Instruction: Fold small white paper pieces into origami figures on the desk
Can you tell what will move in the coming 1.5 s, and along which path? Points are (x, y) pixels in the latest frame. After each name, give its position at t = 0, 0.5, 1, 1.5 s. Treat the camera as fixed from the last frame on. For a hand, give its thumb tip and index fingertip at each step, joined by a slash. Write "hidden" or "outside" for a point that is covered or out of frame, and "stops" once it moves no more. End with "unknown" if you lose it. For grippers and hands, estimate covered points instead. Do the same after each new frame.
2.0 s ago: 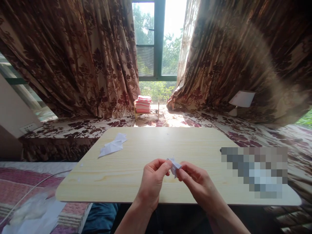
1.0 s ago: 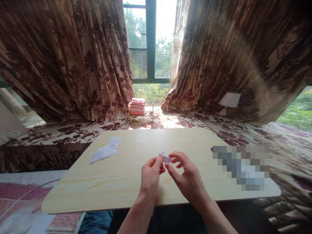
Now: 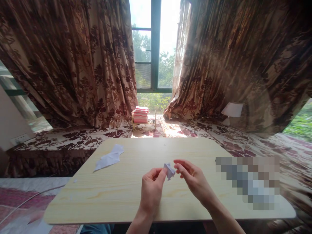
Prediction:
small white origami figure: (169, 170) (166, 172) (148, 168) (160, 170)
left hand: (168, 168)/(171, 173) (163, 168)/(165, 175) (145, 165)/(147, 171) (156, 168)/(158, 174)
right hand: (175, 164)/(172, 164) (169, 167)/(167, 170) (162, 178)/(162, 171) (169, 176)/(166, 169)

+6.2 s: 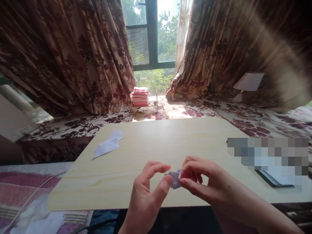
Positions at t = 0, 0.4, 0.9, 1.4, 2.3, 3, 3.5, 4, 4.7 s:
small white origami figure: (174, 179) (170, 197) (174, 194) (179, 183) (212, 126) stops
white lined paper slip: (117, 136) (117, 136) (117, 136) (117, 136) (117, 136) (117, 136) (117, 136) (117, 136) (113, 145)
white paper slip: (107, 147) (107, 147) (107, 147) (107, 147) (107, 147) (107, 147) (107, 147) (112, 147) (114, 144)
left hand: (168, 174)/(170, 169) (165, 198)/(166, 195) (175, 191)/(178, 200) (175, 184)/(181, 195) (166, 167)/(165, 164) unknown
right hand: (178, 181)/(183, 191) (182, 212)/(177, 204) (184, 200)/(181, 210) (188, 184)/(192, 202) (215, 125)/(214, 126) (216, 120)/(217, 120) (160, 158)/(158, 161) (150, 159)/(148, 163) (110, 135)/(113, 138)

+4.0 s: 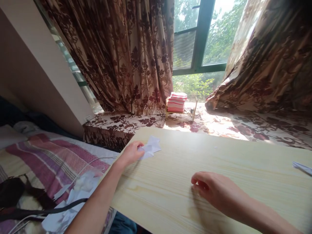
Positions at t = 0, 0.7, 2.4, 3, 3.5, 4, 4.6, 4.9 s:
white lined paper slip: (154, 143) (152, 151) (175, 171) stops
white paper slip: (148, 150) (150, 147) (188, 168) (207, 173) (189, 174) (194, 175) (152, 152) (153, 158)
white paper slip: hidden hidden hidden hidden (223, 194) (236, 207) (218, 199) (220, 193)
left hand: (144, 152)/(145, 149) (147, 139)/(146, 144) unknown
right hand: (199, 186)/(194, 189) (150, 139)/(152, 143) (219, 196)/(210, 201) (231, 206)/(222, 207) (239, 197)/(236, 203) (251, 203)/(249, 211) (235, 184)/(225, 185) (252, 193)/(235, 185)

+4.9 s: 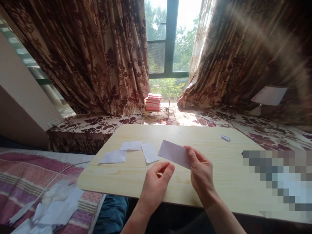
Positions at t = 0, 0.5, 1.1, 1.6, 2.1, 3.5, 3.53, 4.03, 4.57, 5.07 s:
white lined paper slip: (150, 153) (150, 153) (150, 153) (150, 153) (150, 153) (150, 153) (150, 153) (150, 153) (151, 156) (158, 170)
white paper slip: (175, 154) (167, 159) (182, 156) (183, 153) (184, 154) (135, 138) (135, 138) stops
white paper slip: hidden hidden hidden hidden hidden (114, 144) (115, 144) (117, 136) (117, 146) (117, 146)
left hand: (167, 161)/(170, 166) (170, 159)/(168, 169) (179, 161)/(175, 159) (186, 171)/(192, 162) (182, 168)/(193, 167) (109, 139)/(109, 142) (109, 139)/(109, 143) (110, 133)/(109, 141) (116, 151)/(120, 147) (136, 158)/(136, 149)
right hand: (188, 148)/(183, 148) (188, 164)/(183, 169) (197, 165)/(193, 169) (186, 163)/(182, 171) (187, 163)/(185, 174) (143, 134)/(142, 137) (143, 135)/(141, 137) (137, 137)/(137, 141) (157, 173)/(151, 162) (164, 193)/(157, 175)

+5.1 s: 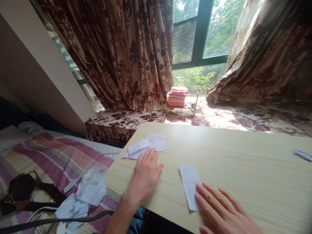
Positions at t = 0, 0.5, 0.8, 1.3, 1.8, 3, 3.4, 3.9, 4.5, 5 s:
white lined paper slip: (191, 187) (229, 224) (251, 220) (268, 207) (246, 194) (246, 213) outside outside outside outside
left hand: (162, 165)/(161, 154) outside/(214, 203) (247, 223)/(241, 209) (283, 211)/(269, 204) (230, 179)/(229, 191) (241, 199)/(224, 179) outside outside outside outside
right hand: (201, 222)/(190, 196) outside outside outside/(290, 215) (277, 195)/(268, 202) outside outside outside outside outside

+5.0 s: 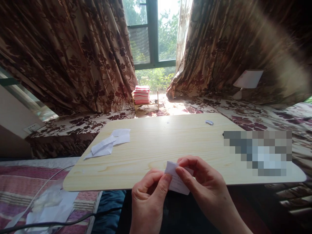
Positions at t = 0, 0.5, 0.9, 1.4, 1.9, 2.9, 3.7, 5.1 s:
white lined paper slip: (177, 178) (177, 178) (177, 178) (176, 175) (174, 178) (184, 163) (173, 161) (172, 157)
left hand: (171, 174)/(175, 178) (178, 179)/(181, 181) (179, 180)/(182, 190) (176, 179)/(177, 194) (170, 171)/(175, 173) (165, 169)/(169, 175) (166, 168)/(169, 178) (171, 163)/(174, 165)
right hand: (179, 170)/(178, 165) (180, 171)/(180, 175) (180, 172)/(180, 178) (179, 173)/(177, 178) (179, 172)/(179, 180) (190, 156)/(190, 162) (169, 169)/(168, 174) (177, 165)/(176, 172)

